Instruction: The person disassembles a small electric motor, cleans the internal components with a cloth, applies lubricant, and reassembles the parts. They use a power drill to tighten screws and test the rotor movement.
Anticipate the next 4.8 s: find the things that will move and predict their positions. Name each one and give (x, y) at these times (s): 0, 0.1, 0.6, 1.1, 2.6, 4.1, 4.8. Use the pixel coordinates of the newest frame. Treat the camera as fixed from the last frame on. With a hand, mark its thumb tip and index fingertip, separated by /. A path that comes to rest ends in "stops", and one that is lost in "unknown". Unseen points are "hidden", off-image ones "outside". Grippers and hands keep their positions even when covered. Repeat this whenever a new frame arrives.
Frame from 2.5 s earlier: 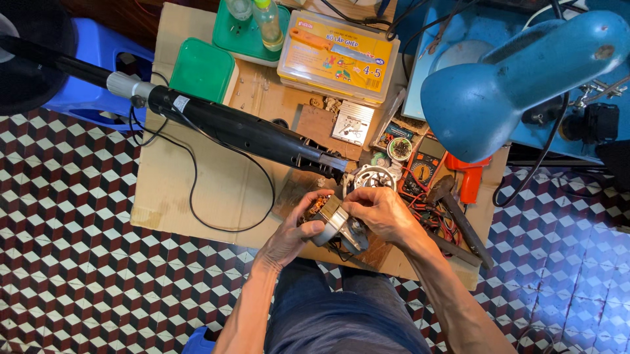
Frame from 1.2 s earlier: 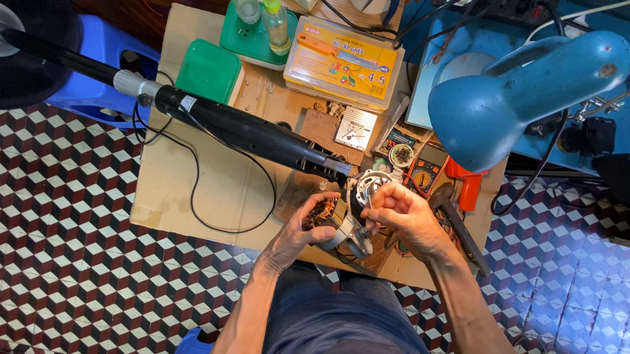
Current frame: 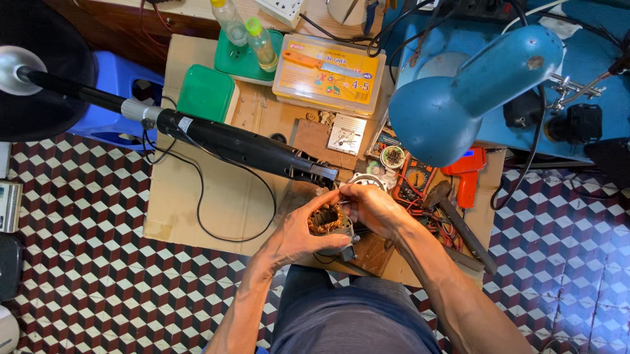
motor stator with metal housing: (331, 226) (330, 226) (324, 225) (325, 233) (355, 222) (371, 187) (363, 183)
long thin motor screw: hidden hidden (409, 217) (372, 230) hidden hidden hidden
left hand: (345, 244)/(336, 193) (344, 244)/(335, 192) (335, 238)/(328, 194) (341, 247)/(326, 198) (327, 211)/(341, 188) (314, 205)/(322, 199) (365, 208)/(345, 147)
right hand: (345, 188)/(339, 194) (347, 189)/(339, 194) (425, 223)/(414, 219) (376, 237)/(382, 234) (363, 227)/(381, 205) (372, 160)/(372, 163) (371, 158)/(376, 168)

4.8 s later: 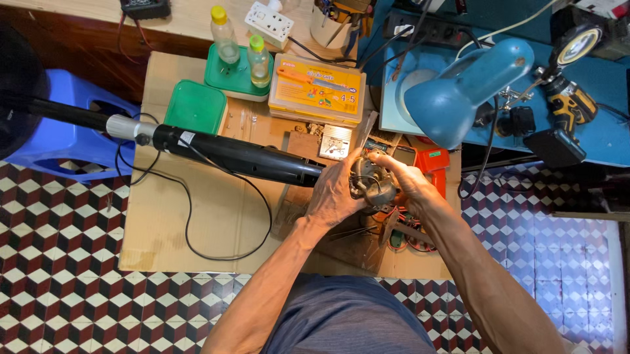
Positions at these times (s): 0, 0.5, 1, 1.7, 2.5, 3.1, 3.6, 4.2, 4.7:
motor stator with metal housing: (372, 180) (374, 179) (375, 178) (378, 172) (385, 190) (384, 188) (384, 191) (380, 192) (385, 194)
left hand: (378, 201)/(358, 147) (373, 202)/(369, 152) (370, 202)/(376, 158) (369, 198)/(384, 172) (382, 213)/(389, 170) (382, 213)/(385, 171) (381, 215)/(380, 172) (366, 216)/(381, 173) (412, 175)/(396, 173)
right hand: (378, 157)/(376, 169) (407, 175)/(392, 191) (403, 202)/(392, 201) (408, 202)/(395, 198) (400, 221)/(392, 214) (397, 213)/(392, 206) (399, 212)/(386, 201) (398, 210)/(387, 202) (383, 220)/(382, 209)

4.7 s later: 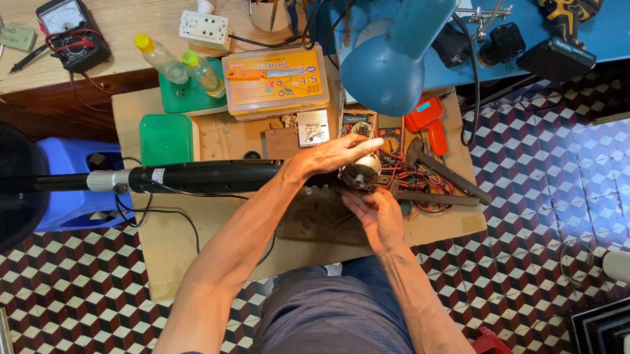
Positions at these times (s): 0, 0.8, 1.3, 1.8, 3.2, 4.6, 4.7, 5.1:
left hand: (375, 145)/(368, 145) (375, 156)/(379, 155) (368, 148)/(377, 156) (374, 154)/(370, 153) (373, 142)/(368, 160) (371, 143)/(363, 157) (370, 141)/(361, 157) (365, 129)/(357, 152)
right hand: (368, 198)/(364, 186) (355, 208)/(349, 197) (353, 209)/(346, 197) (355, 206)/(347, 196) (354, 201)/(345, 197) (362, 191)/(351, 201) stops

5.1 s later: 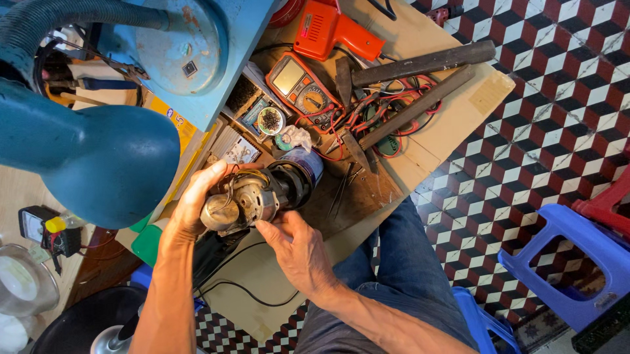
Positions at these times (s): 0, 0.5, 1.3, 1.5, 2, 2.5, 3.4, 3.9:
motor stator with metal housing: (242, 201) (257, 202) (257, 206) (256, 204) (260, 201) (270, 203) (256, 215) (271, 212)
left hand: (220, 161)/(255, 167) (239, 163)/(262, 174) (238, 184)/(264, 176) (237, 183)/(264, 174) (240, 178)/(267, 172) (246, 175)/(273, 175) (222, 178)/(245, 144) (233, 263)/(239, 235)
right hand: (262, 225)/(274, 230) (274, 225)/(275, 226) (271, 231)/(288, 220) (270, 227)/(285, 216) (273, 225)/(290, 214) (279, 228)/(295, 220) (278, 247)/(215, 209) (291, 232)/(249, 189)

